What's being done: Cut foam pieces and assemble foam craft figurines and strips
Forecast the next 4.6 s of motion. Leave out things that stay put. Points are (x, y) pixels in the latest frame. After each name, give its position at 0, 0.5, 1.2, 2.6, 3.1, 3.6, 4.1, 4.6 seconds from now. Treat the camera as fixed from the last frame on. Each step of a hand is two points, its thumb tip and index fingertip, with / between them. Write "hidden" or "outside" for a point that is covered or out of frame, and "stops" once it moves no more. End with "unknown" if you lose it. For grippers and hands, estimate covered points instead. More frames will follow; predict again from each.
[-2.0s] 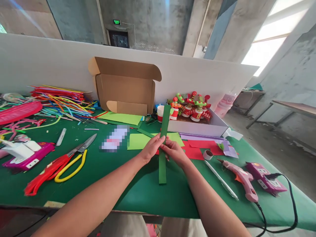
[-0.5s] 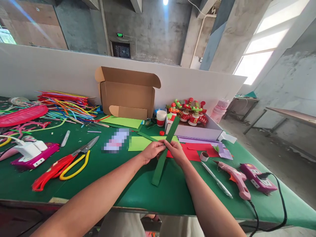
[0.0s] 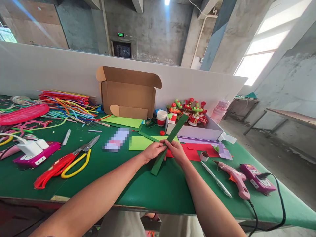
wide dark green strip: (168, 144) (168, 144) (164, 154) (180, 135) (177, 141) (175, 137) (166, 135) (173, 133)
left hand: (171, 145)/(166, 153) (171, 147)/(165, 154) (170, 157)/(161, 161) (167, 146)/(160, 150) (165, 147)/(156, 151) (156, 139)/(148, 143) (149, 130)/(145, 132) (158, 137)/(153, 136)
right hand: (163, 139)/(159, 143) (165, 139)/(160, 143) (189, 132)/(183, 135) (173, 136)/(168, 136) (184, 133)/(178, 135) (198, 132)/(194, 134) (194, 134)/(192, 136) (177, 135)/(173, 132)

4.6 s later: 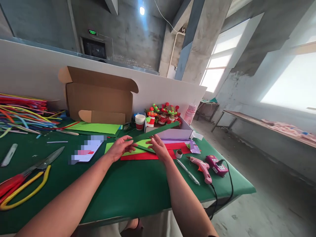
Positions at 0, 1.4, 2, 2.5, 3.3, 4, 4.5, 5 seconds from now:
wide dark green strip: (151, 134) (148, 150) (139, 157) (140, 150) (139, 155) (139, 149) (141, 150) (154, 140)
left hand: (136, 139)/(131, 139) (142, 157)/(140, 163) (143, 156)/(137, 163) (145, 149)/(142, 156) (144, 155)/(137, 161) (144, 148)/(139, 154) (145, 151)/(138, 156) (142, 150)/(134, 154)
right hand: (154, 136)/(150, 134) (160, 132)/(155, 137) (162, 131)/(158, 135) (138, 146)/(132, 146) (157, 134)/(154, 139) (142, 143)/(137, 146) (143, 141)/(142, 144) (159, 133)/(160, 137)

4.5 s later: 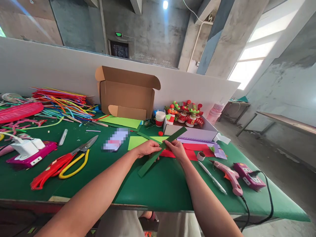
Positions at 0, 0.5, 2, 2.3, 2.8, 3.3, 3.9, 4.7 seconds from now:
wide dark green strip: (162, 147) (176, 139) (173, 139) (172, 138) (167, 147) (150, 180) (141, 164) (144, 167)
left hand: (166, 149)/(159, 153) (164, 148)/(155, 151) (158, 144)/(151, 146) (155, 140)/(147, 143) (151, 143)/(148, 148) (164, 153)/(159, 151) (151, 135)/(147, 135) (157, 138)/(149, 140)
right hand: (165, 140)/(163, 142) (181, 133)/(181, 137) (189, 133)/(185, 135) (197, 133)/(192, 134) (196, 133)/(191, 134) (160, 141)/(161, 145) (165, 145)/(166, 146) (176, 143)/(176, 139)

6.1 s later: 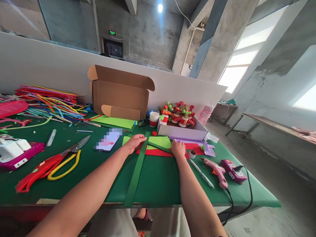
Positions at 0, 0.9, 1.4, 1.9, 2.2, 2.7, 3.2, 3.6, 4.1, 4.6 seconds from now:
wide dark green strip: (138, 167) (138, 167) (138, 166) (129, 175) (126, 174) (134, 174) (128, 168) (133, 164) (134, 165) (124, 172)
lavender strip: (188, 142) (188, 141) (188, 140) (160, 137) (170, 146) (173, 156) (171, 168) (166, 166) (176, 159) (170, 159)
left hand: (151, 138)/(143, 140) (151, 138)/(144, 141) (151, 137)/(144, 139) (150, 140)/(146, 139) (151, 142)/(148, 139) (157, 148)/(153, 147) (152, 140)/(146, 138) (144, 135)/(141, 135) (146, 134)/(141, 133) (151, 143)/(150, 141)
right hand: (173, 143)/(174, 140) (173, 142)/(172, 141) (176, 137)/(176, 132) (153, 151)/(142, 153) (151, 152)/(146, 158) (158, 138)/(159, 142) (148, 150)/(151, 149) (148, 156)/(149, 152) (156, 142)/(160, 143) (150, 145)/(155, 146)

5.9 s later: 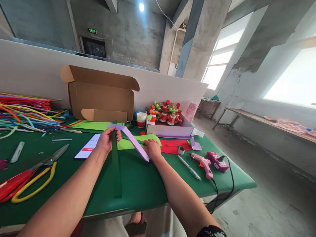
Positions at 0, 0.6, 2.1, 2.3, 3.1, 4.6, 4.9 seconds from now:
wide dark green strip: (116, 164) (113, 164) (113, 165) (112, 172) hidden (111, 226) (109, 229)
lavender strip: (132, 140) (133, 139) (141, 145) (147, 148) hidden (181, 209) outside
left hand: (116, 128)/(115, 131) (116, 128)/(116, 131) (122, 134)/(123, 134) (125, 136)/(126, 136) unknown
right hand: (142, 148)/(141, 146) (147, 147)/(146, 141) (157, 156)/(161, 153) (158, 162)/(158, 160) (208, 171)/(209, 174) (162, 166)/(161, 172) (177, 162)/(177, 160)

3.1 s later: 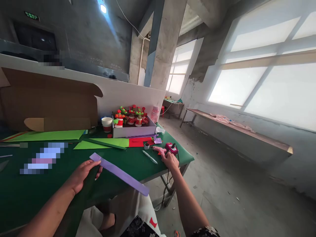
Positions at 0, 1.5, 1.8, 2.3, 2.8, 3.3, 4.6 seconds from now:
wide dark green strip: hidden (76, 210) (74, 214) (74, 214) (72, 217) (73, 213) (73, 213)
lavender strip: hidden (118, 162) (125, 176) stops
pink hot glue gun: (160, 152) (160, 152) (160, 152) (163, 150) (136, 149) (123, 153) (123, 154)
right hand: (162, 154)/(164, 156) (126, 158)/(125, 163) (139, 152)/(139, 151) (165, 155)/(165, 152) (130, 155)/(129, 154) (119, 160)/(119, 156) (120, 160)/(119, 156)

